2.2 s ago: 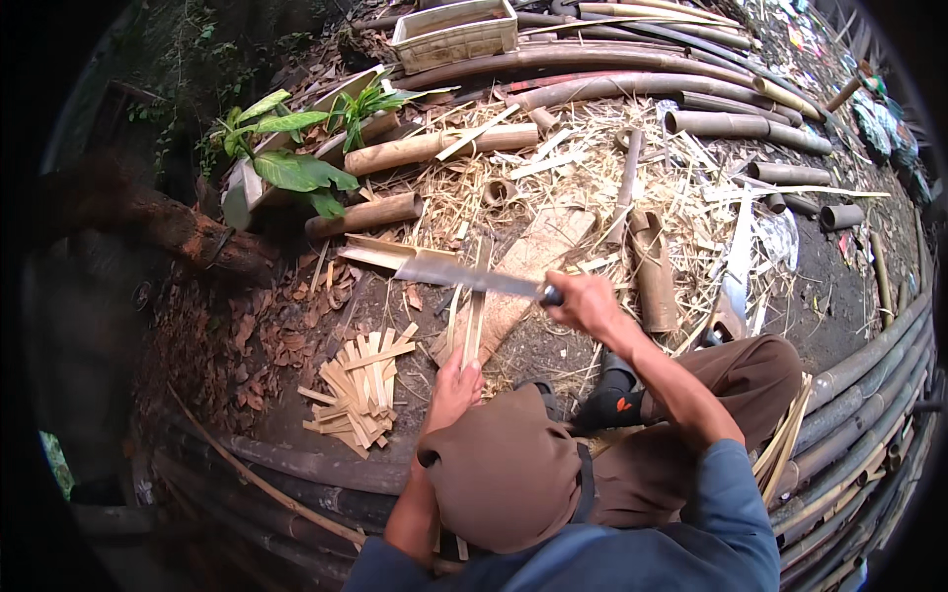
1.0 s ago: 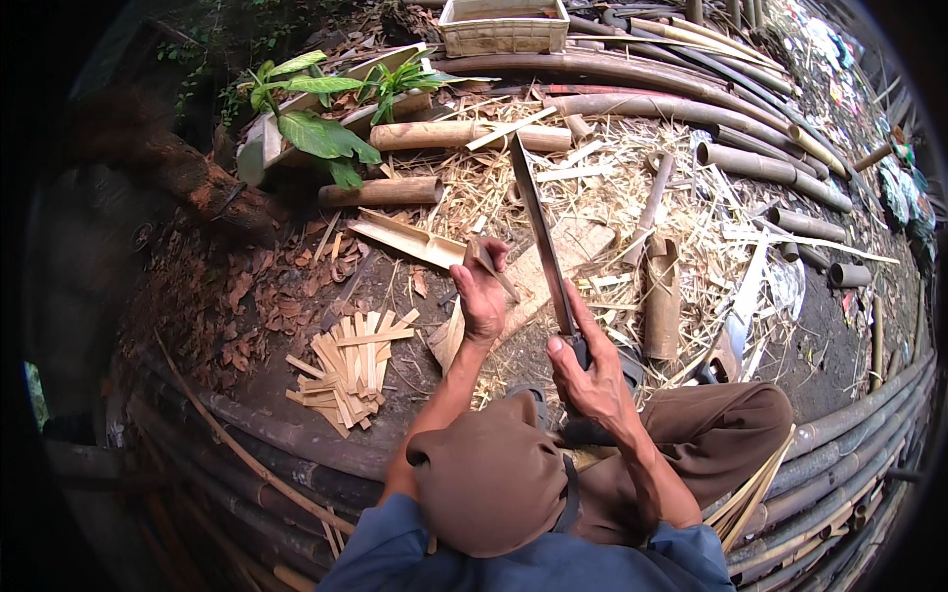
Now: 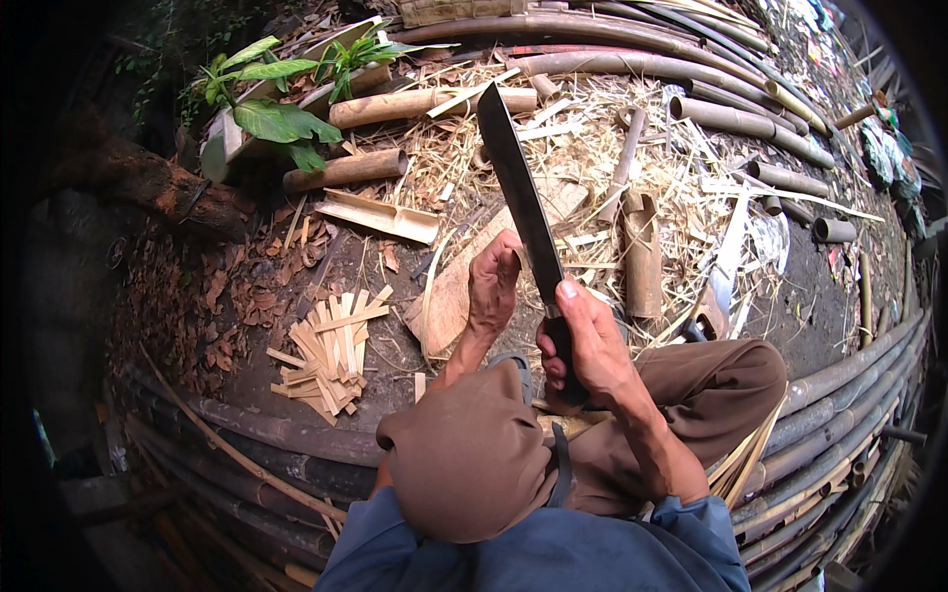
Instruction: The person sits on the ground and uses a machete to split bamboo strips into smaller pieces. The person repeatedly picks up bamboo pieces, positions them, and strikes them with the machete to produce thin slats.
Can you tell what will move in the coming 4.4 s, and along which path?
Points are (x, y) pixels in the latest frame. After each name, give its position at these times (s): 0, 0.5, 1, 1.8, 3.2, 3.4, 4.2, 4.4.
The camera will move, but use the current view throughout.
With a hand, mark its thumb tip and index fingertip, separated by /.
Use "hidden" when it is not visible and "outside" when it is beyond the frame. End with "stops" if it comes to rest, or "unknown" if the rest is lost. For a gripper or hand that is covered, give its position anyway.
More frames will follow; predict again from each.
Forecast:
machete with black handle: (530, 225) (529, 223) (520, 206) (498, 220) (458, 283) (477, 281) (506, 270) (520, 224)
pale flat bamboo strip: (518, 258) (519, 255) (521, 259) (513, 276) (425, 268) (427, 264) (418, 270) (433, 235)
left hand: (508, 250)/(529, 260) (506, 248)/(530, 259) (512, 254)/(531, 262) (518, 269)/(526, 269) (332, 268)/(348, 287) (325, 264)/(343, 278) (324, 264)/(341, 273) (339, 224)/(398, 208)
right hand: (563, 281)/(537, 298) (558, 287)/(528, 289) (544, 303)/(538, 264) (530, 315)/(533, 269) (469, 300)/(478, 315) (487, 294)/(496, 312) (519, 292)/(527, 308) (532, 277)/(535, 267)

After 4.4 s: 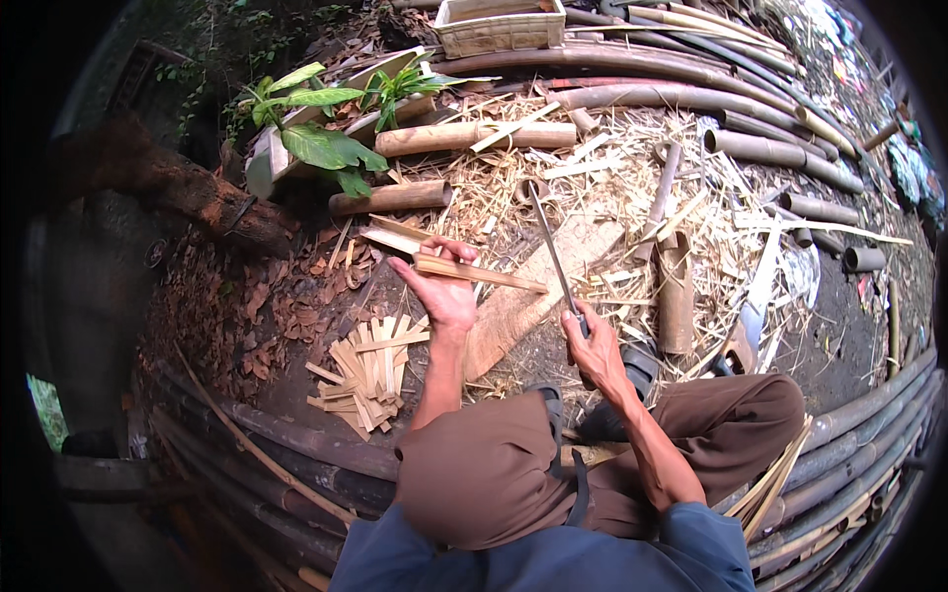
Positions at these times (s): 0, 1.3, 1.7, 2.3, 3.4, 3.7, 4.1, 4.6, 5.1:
machete with black handle: (558, 263) (572, 262) (556, 245) (548, 228) (528, 252) (532, 256) (541, 256) (532, 273) (603, 319)
pale flat bamboo strip: (477, 274) (566, 282) (562, 279) (558, 276) (536, 275) (538, 278) (547, 277) (541, 277) (476, 272)
left hand: (389, 260)/(444, 247) (551, 271)/(573, 290) (546, 273)/(571, 285) (545, 271)/(566, 284) (552, 244)/(530, 220) (549, 249)/(534, 224) (561, 253)/(548, 222) (558, 264)/(547, 236) (431, 228)/(431, 235)
right hand: (568, 315)/(572, 304) (597, 313)/(578, 308) (587, 316)/(577, 272) (580, 325)/(573, 286) (549, 309)/(557, 284) (551, 317)/(557, 317) (557, 319)/(562, 322) (560, 330)/(563, 327) (652, 368)/(640, 344)

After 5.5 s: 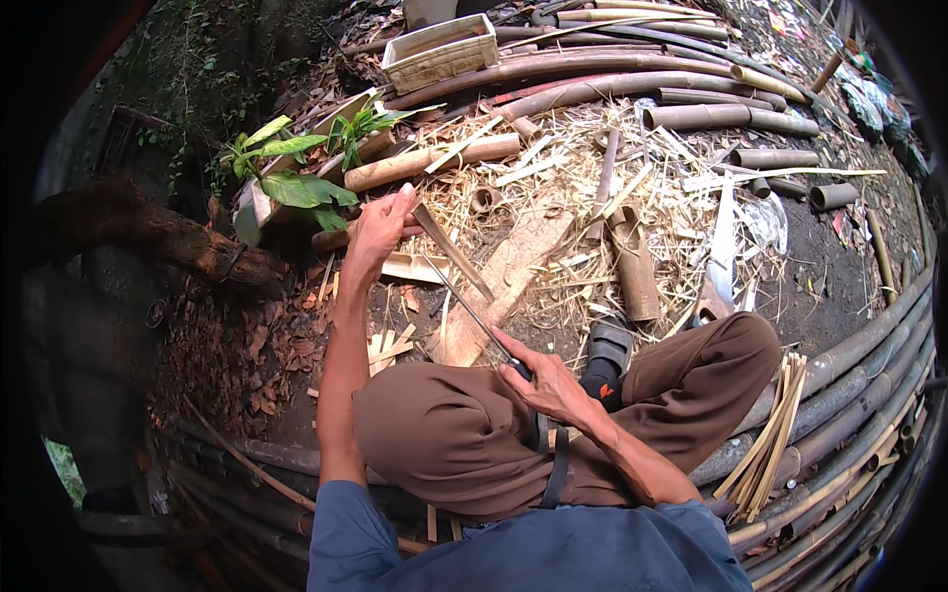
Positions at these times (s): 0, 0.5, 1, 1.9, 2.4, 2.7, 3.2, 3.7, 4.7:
machete with black handle: (477, 317) (483, 312) (474, 315) (489, 242) (517, 229) (529, 219) (510, 228) (504, 242) (496, 266)
pale flat bamboo strip: (450, 249) (462, 254) (467, 258) (479, 211) (509, 229) (520, 210) (507, 199) (503, 205) (489, 221)
left hand: (408, 187)/(417, 194) (423, 201)/(432, 212) (429, 207)/(427, 207) (466, 204)/(425, 183) (522, 154)/(501, 170) (520, 143)/(515, 161) (489, 144)/(491, 164) (478, 148)/(481, 166) (455, 158)/(455, 162)
right hand: (507, 370)/(502, 330) (504, 363)/(503, 327) (489, 362)/(491, 325) (503, 276)/(501, 255) (529, 266)/(531, 257) (544, 252)/(547, 247) (525, 263)/(526, 263) (527, 278)/(530, 274) (519, 303)/(522, 308)

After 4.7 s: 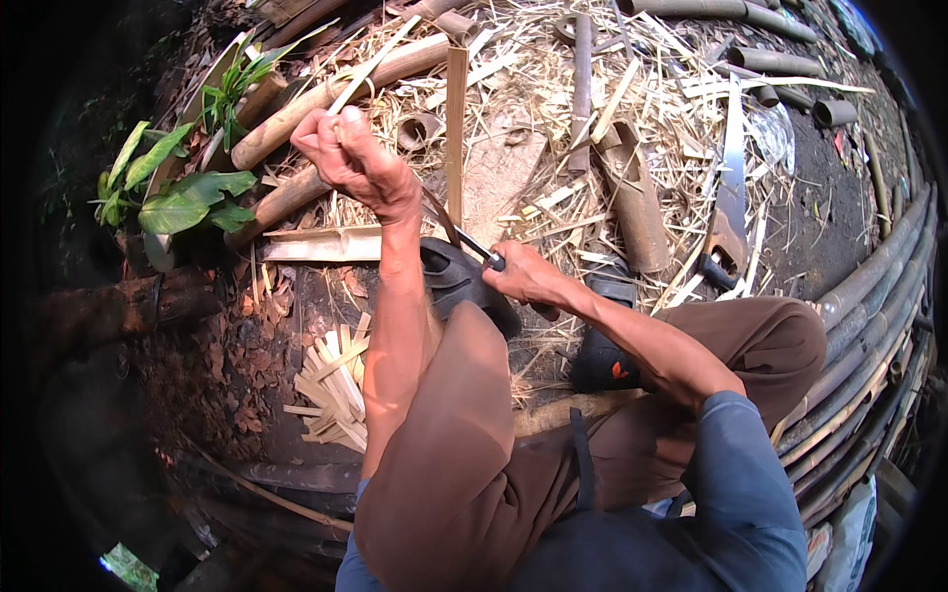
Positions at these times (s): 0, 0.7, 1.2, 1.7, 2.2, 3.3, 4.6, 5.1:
machete with black handle: (452, 229) (420, 191) (436, 192) (441, 233) (442, 232) (468, 239) (465, 260) (472, 262)
pale flat bamboo strip: (432, 204) (394, 216) (407, 204) (404, 210) (401, 211) (464, 150) (416, 213) (420, 200)
left hand: (349, 116)/(353, 119) (298, 184)/(331, 210) (316, 157)/(343, 192) (320, 168)/(344, 199) (313, 169)/(340, 200) (489, 112)/(498, 129) (393, 180)/(417, 193) (415, 164)/(426, 180)
right hand: (493, 276)/(497, 277) (466, 256)/(486, 268) (482, 259)/(495, 267) (490, 289)/(502, 297) (490, 283)/(502, 289) (502, 273)/(514, 270) (492, 291)/(506, 287) (494, 290)/(510, 284)

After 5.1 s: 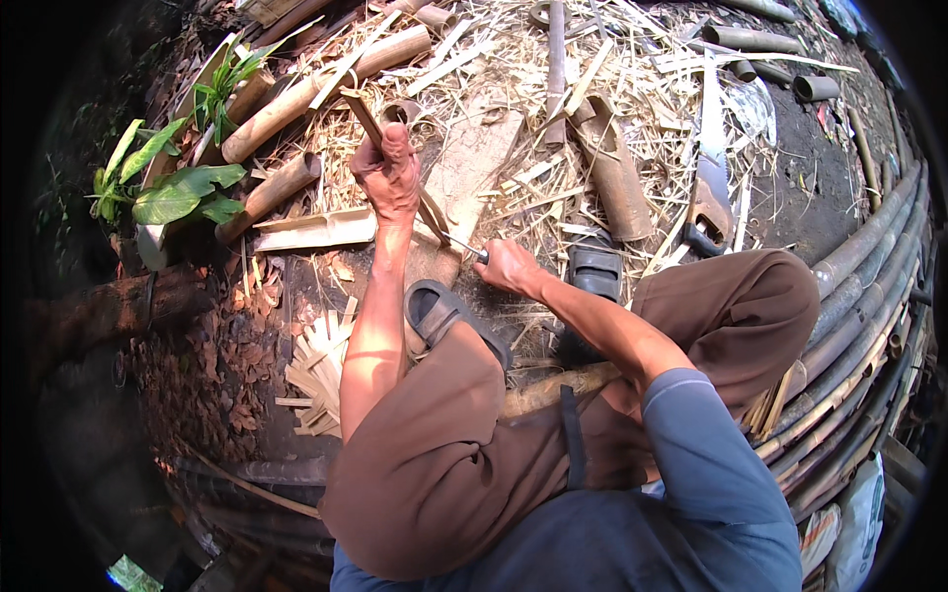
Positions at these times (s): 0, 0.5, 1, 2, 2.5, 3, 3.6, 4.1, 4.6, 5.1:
machete with black handle: (455, 240) (454, 245) (465, 274) (442, 306) (390, 332) (428, 281) (432, 267) (462, 278) (495, 283) (495, 283)
pale flat bamboo strip: (397, 166) (402, 171) (289, 279) (330, 322) (247, 374) (416, 572) (420, 560) (410, 563) hidden hidden
left hand: (391, 129)/(403, 149) (397, 128)/(405, 151) (231, 257)/(249, 232) (236, 273)/(277, 270) (250, 350)/(277, 334) (421, 563)/(428, 563) (413, 557)/(421, 565) (307, 384)/(304, 376) (469, 185)/(474, 181) (458, 194)/(466, 190)
right hand: (478, 266)/(494, 261) (487, 263)/(501, 251) (499, 307)/(514, 300) (475, 314)/(477, 305) (429, 300)/(419, 287) (543, 287)/(540, 275) (555, 293)/(555, 278) (516, 326)/(519, 295) (541, 225)/(550, 210) (559, 129)/(556, 133)

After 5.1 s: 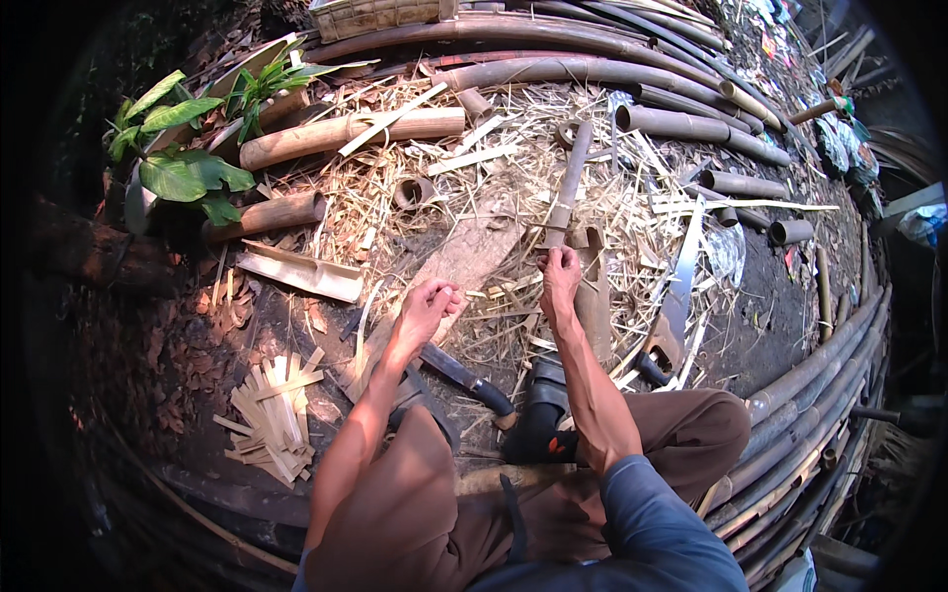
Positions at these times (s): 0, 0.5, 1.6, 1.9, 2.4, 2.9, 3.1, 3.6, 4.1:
machete with black handle: (462, 377) (434, 353) (393, 316) (401, 338) (380, 318) (392, 285) (449, 311) (457, 328) (382, 326)
brown bamboo slat: (567, 189) (321, 256) (397, 326) (403, 340) (408, 317) (408, 335) (408, 327) (383, 324) (381, 341)
left hand: (450, 289)/(457, 285) (307, 233)/(318, 234) (420, 330)/(425, 312) (399, 341)/(419, 322) (430, 328)/(433, 307) (398, 326)/(384, 305) (360, 303)/(354, 293) (314, 303)/(311, 297) (268, 308)/(287, 308)
right hand: (551, 248)/(547, 250) (459, 383)/(469, 353) (478, 412)/(467, 376) (480, 414)/(460, 388) (475, 427)/(462, 377) (443, 367)/(457, 354) (457, 354)/(468, 358) (465, 366)/(479, 368) (415, 389)/(425, 382)

